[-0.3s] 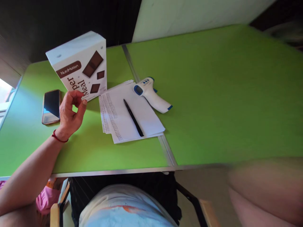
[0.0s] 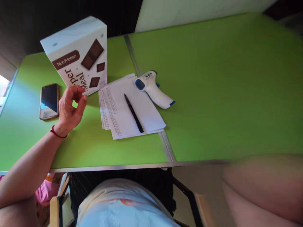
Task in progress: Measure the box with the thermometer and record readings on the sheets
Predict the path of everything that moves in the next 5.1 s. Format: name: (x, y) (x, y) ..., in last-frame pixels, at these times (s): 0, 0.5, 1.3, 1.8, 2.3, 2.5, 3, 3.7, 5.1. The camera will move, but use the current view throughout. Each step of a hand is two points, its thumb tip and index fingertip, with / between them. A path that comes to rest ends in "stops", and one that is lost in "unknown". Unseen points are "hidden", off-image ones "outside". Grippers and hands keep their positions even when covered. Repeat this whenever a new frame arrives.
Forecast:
black pen: (134, 113) (134, 113) (134, 116) (158, 96) (155, 114) (154, 113) (153, 116) (152, 116) (155, 113)
left hand: (87, 95)/(83, 92) (90, 96)/(84, 91) (106, 117)/(108, 111) (112, 130)/(116, 121) (112, 132)/(117, 122) stops

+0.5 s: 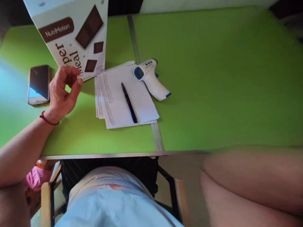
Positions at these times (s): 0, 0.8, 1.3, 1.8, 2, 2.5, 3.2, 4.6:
black pen: (129, 103) (129, 107) (155, 86) (150, 105) (149, 104) (147, 107) (146, 107) (150, 105)
left hand: (84, 83)/(79, 78) (100, 107)/(103, 102) (106, 121)/(111, 113) (107, 123)/(111, 114) stops

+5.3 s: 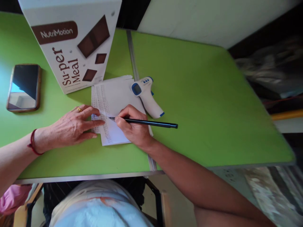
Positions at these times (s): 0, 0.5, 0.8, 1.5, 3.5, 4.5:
white NutriMotion Su-per Meal box: (75, 42) (75, 42) (75, 42) (75, 42) hidden (93, 60)
white and blue infrared thermometer: (146, 95) (146, 95) (146, 95) (146, 95) (146, 95) (140, 106)
black pen: (144, 122) (145, 122) (146, 121) (145, 121) (121, 115) (121, 115)
right hand: (116, 117)/(122, 121) (116, 117)/(122, 122) (118, 116)/(124, 121) (117, 116)/(123, 122) (128, 104)/(116, 100) (124, 121)/(120, 110)

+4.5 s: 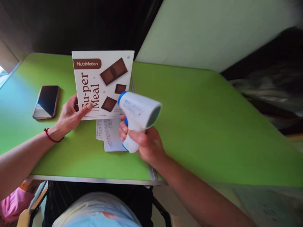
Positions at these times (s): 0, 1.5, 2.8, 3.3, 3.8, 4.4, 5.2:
white NutriMotion Su-per Meal box: (102, 83) (105, 88) (103, 88) (103, 87) (92, 79) (83, 72) (86, 70)
white and blue infrared thermometer: (137, 117) (121, 126) (121, 127) (132, 120) (145, 103) (149, 109) (149, 109)
black pen: (125, 127) (125, 127) (125, 127) (125, 127) (125, 127) (125, 127) (158, 132)
left hand: (95, 105)/(92, 100) (101, 118)/(94, 104) (99, 116)/(92, 104) (97, 112)/(89, 102) unknown
right hand: (125, 129)/(122, 121) (113, 131)/(111, 134) (108, 135)/(110, 134) (120, 130)/(119, 128) (139, 110)/(145, 108) (122, 119)/(125, 114) (139, 118)/(126, 115)

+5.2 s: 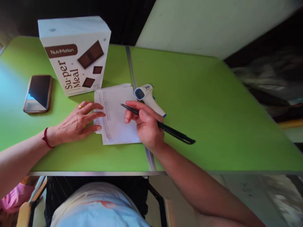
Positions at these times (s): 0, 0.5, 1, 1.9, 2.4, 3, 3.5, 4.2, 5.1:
black pen: (158, 124) (148, 124) (142, 125) (142, 124) (142, 124) (143, 123) (143, 123) (144, 122) (148, 120)
left hand: (102, 127)/(106, 117) (102, 137)/(107, 130) stops
right hand: (138, 109)/(124, 107) (116, 123)/(119, 122) (114, 123)/(117, 126) (114, 123)/(116, 126) (114, 122)/(117, 127) (114, 121)/(118, 126) (114, 121)/(118, 126) (116, 121)/(120, 125) (118, 117)/(121, 122)

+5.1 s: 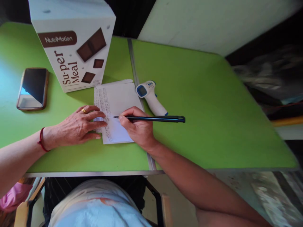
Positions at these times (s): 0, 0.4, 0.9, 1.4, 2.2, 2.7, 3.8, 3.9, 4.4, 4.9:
white NutriMotion Su-per Meal box: (76, 45) (76, 45) (77, 45) (77, 45) (101, 69) (100, 70) (97, 70) stops
white and blue infrared thermometer: (150, 97) (150, 97) (148, 93) (170, 88) (121, 120) (123, 121) hidden hidden hidden hidden
black pen: (149, 119) (129, 113) (125, 114) (125, 114) hidden hidden hidden hidden hidden hidden
left hand: (102, 137)/(107, 127) (79, 96)/(70, 89) unknown
right hand: (118, 115)/(121, 120) (135, 104)/(123, 99) (136, 100)/(144, 92) (142, 97)/(141, 94) (106, 126)/(108, 122) (106, 125)/(107, 121) (109, 131)/(106, 123) (108, 133)/(106, 123) (108, 128)/(107, 124) (110, 127)/(107, 125)

